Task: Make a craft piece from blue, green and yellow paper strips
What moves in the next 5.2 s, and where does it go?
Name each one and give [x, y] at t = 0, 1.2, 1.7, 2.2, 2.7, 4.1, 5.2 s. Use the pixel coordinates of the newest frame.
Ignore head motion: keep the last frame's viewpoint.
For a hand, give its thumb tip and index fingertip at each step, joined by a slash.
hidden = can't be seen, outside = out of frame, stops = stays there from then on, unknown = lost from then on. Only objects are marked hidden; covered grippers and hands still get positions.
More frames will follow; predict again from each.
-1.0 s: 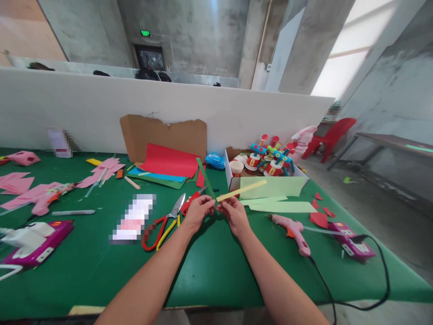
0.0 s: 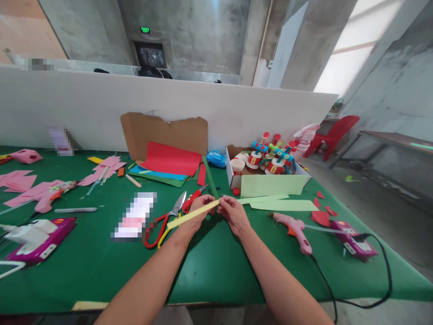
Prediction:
joined green and yellow paper strips: [216, 201] [217, 199] [216, 199] [219, 197] [223, 195] [238, 193] [216, 198]
left hand: [217, 204]/[216, 202] [220, 199]/[217, 201] [219, 199]/[215, 202] [211, 191]/[207, 196] [199, 185]/[196, 190] [190, 180]/[188, 185] [220, 200]/[218, 200]
right hand: [219, 200]/[220, 200] [218, 200]/[219, 199] [218, 200]/[219, 202] [221, 197]/[224, 199] [226, 197]/[228, 198] [237, 191]/[239, 193] [217, 200]/[222, 202]

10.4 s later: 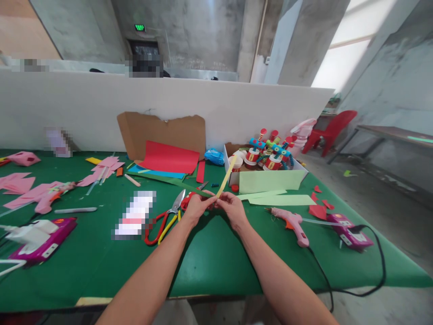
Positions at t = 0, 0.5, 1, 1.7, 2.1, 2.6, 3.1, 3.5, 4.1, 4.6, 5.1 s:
left hand: [219, 197]/[216, 198] [218, 196]/[215, 197] [217, 192]/[216, 196] [216, 192]/[215, 196] [217, 192]/[215, 196] [217, 192]/[215, 197] [216, 193]/[214, 196] [216, 193]/[215, 195] [216, 193]/[216, 194] [215, 192]/[215, 195] [211, 188]/[209, 190]
right hand: [215, 199]/[218, 198] [215, 197]/[218, 196] [215, 191]/[218, 195] [215, 190]/[218, 193] [215, 191]/[219, 195] [216, 191]/[219, 194] [212, 194]/[215, 193] [212, 196]/[212, 192] [214, 194]/[215, 192] [214, 194]/[214, 194] [221, 191]/[220, 191]

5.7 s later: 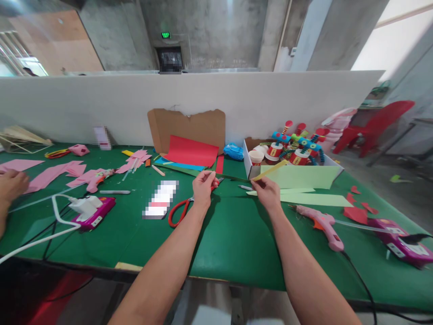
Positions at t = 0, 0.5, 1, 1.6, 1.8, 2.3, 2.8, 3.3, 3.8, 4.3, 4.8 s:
joined green and yellow paper strips: [252, 180] [242, 182] [236, 184] [235, 185] [235, 184] [237, 186] [233, 187] [233, 187] [234, 183] [234, 187] [237, 185]
left hand: [216, 171]/[215, 174] [231, 178]/[228, 181] [238, 186]/[233, 188] [237, 187]/[232, 188] [236, 185]/[230, 186] [238, 188]/[232, 188] [238, 188]/[232, 188] [238, 188]/[233, 188] [238, 188]/[236, 188] [235, 188]/[233, 190] [239, 187]/[235, 187]
right hand: [251, 179]/[251, 183] [240, 182]/[242, 184] [235, 185]/[237, 186] [236, 187]/[237, 187] [236, 188]/[239, 186] [236, 186]/[238, 186] [237, 186]/[237, 186] [235, 186]/[236, 185] [235, 186]/[239, 187] [233, 188]/[237, 189] [235, 185]/[239, 188]

